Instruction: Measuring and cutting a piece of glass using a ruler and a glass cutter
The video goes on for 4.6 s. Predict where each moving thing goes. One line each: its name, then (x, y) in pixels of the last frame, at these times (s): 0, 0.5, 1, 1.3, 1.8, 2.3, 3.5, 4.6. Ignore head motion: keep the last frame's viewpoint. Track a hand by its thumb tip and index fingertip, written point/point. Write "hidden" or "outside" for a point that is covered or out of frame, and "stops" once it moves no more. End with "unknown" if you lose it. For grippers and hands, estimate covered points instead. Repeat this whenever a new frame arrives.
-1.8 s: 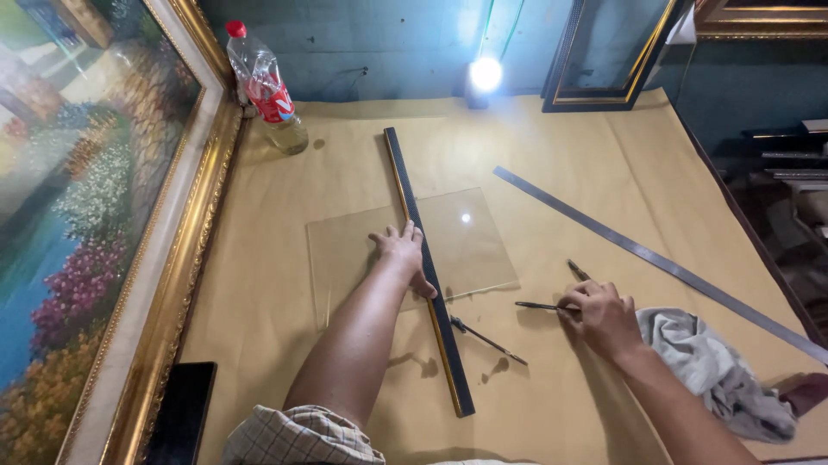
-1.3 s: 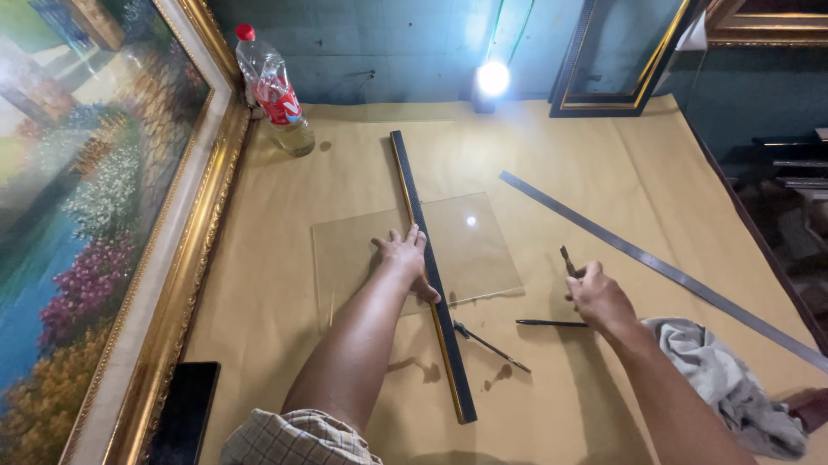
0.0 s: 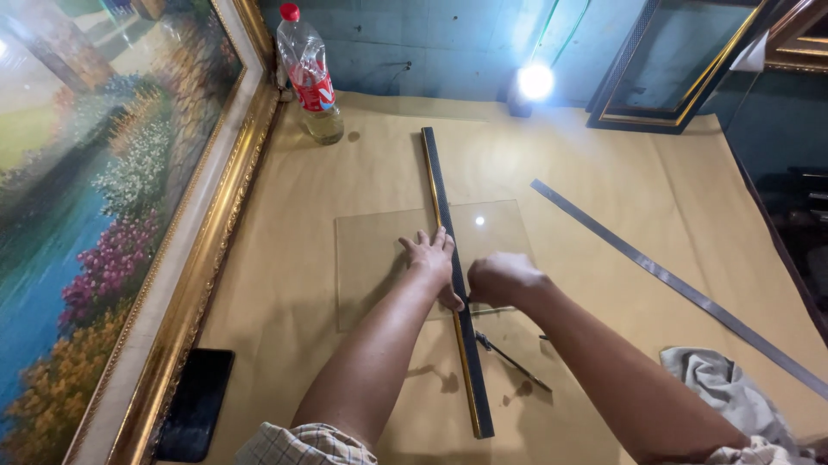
black and gold frame moulding strip: (455, 278) (456, 278) (454, 270) (454, 272) (454, 270) (453, 272) (438, 274) (440, 273)
glass cutter: (474, 297) (474, 299) (449, 211) (449, 209) (449, 213) (496, 221) (460, 307) (464, 307)
left hand: (454, 309)/(450, 239) (456, 311)/(450, 239) (465, 309)/(447, 240) (464, 309)/(449, 239) (464, 311)/(447, 242) (456, 310)/(445, 241) (442, 304)/(431, 229) (445, 303)/(432, 228)
right hand: (468, 295)/(479, 294) (475, 297)/(478, 299) (457, 207)/(461, 204) (451, 204)/(457, 204) (455, 206)/(461, 206) (489, 235)/(483, 227) (440, 322)/(453, 306) (434, 333)/(449, 318)

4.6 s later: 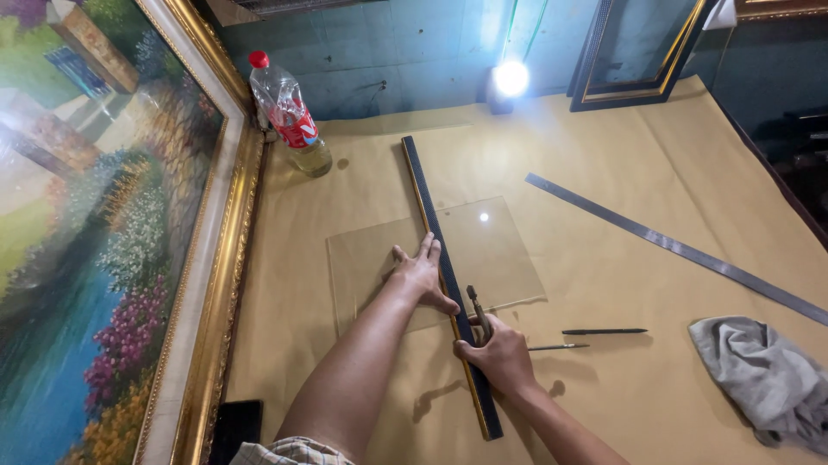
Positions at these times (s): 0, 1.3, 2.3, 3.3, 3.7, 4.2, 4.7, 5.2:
glass cutter: (480, 314) (478, 313) (472, 306) (456, 273) (434, 211) stops
right hand: (455, 346)/(467, 327) (456, 344)/(467, 325) (478, 307)/(474, 309) (459, 267)/(464, 270) (450, 214)/(450, 205) (440, 208)/(445, 205) stops

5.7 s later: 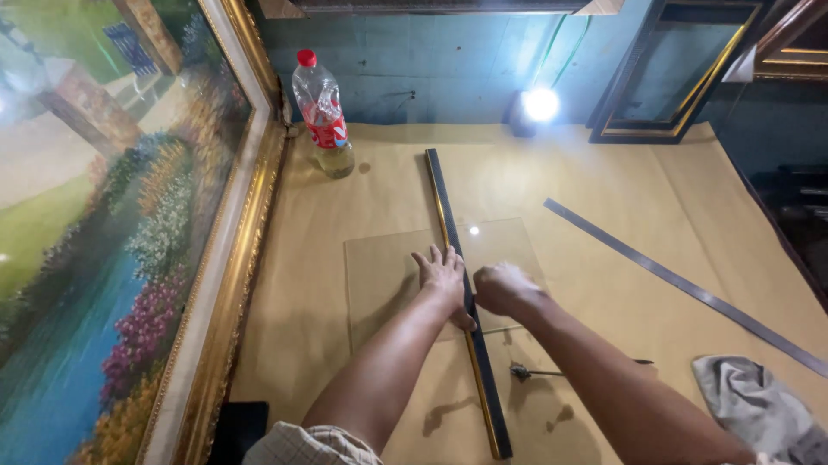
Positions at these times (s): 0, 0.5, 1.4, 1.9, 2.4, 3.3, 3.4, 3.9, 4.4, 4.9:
black and gold frame moulding strip: (466, 297) (467, 307) (487, 361) (506, 403) (457, 352) stops
glass cutter: (476, 298) (511, 350) (593, 356) (554, 347) (536, 357) stops
clear glass sheet: (444, 282) (444, 282) (444, 282) (444, 282) (448, 281) (459, 276) (458, 274) (449, 269) (403, 274) (401, 281)
left hand: (473, 329)/(460, 260) (479, 336)/(456, 268) (491, 375)/(486, 363) (502, 414)/(496, 397) (392, 332)/(358, 321) (359, 321)/(367, 308) (377, 313)/(378, 304) (411, 304)/(401, 294) (403, 303)/(396, 291) (399, 318)/(423, 327)
right hand: (475, 299)/(478, 296) (501, 365)/(517, 363) (618, 404)/(602, 380) (570, 361)/(561, 359) (530, 302)/(536, 286) (578, 281)/(561, 284) (564, 282)/(550, 287) (538, 283)/(529, 278) (548, 277)/(541, 270) (570, 289)/(566, 274)

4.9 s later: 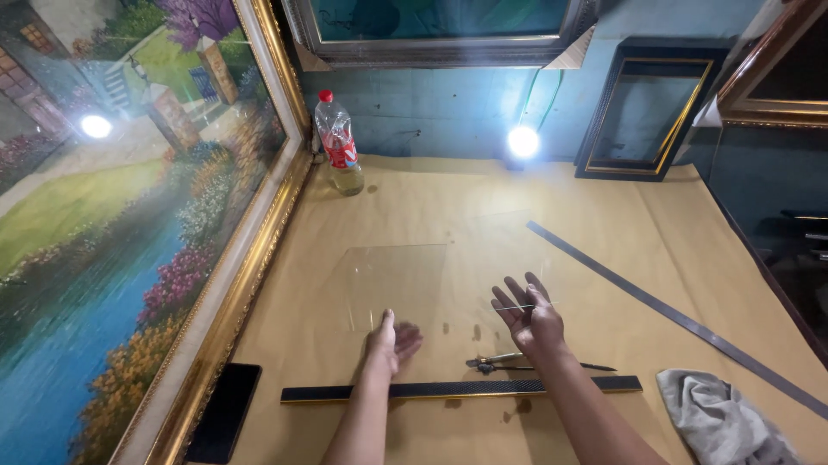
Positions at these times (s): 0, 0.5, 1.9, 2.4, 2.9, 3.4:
clear glass sheet: (395, 284) (407, 294) hidden hidden (413, 282) (413, 282)
narrow clear glass offcut: (498, 262) (510, 278) (701, 239) (735, 249) (731, 257) (731, 257)
long steel ruler: (661, 306) (661, 306) (755, 327) (774, 334) (807, 363) (711, 323)
left hand: (386, 310)/(407, 322) (393, 304)/(405, 337) (685, 293)/(679, 276) (696, 304)/(682, 278) (692, 314)/(664, 289) (423, 357)/(400, 329)
right hand: (530, 287)/(529, 276) (537, 301)/(531, 288) (735, 271)/(727, 264) (778, 272)/(755, 293) (758, 311)/(740, 334) (551, 338)/(553, 334)

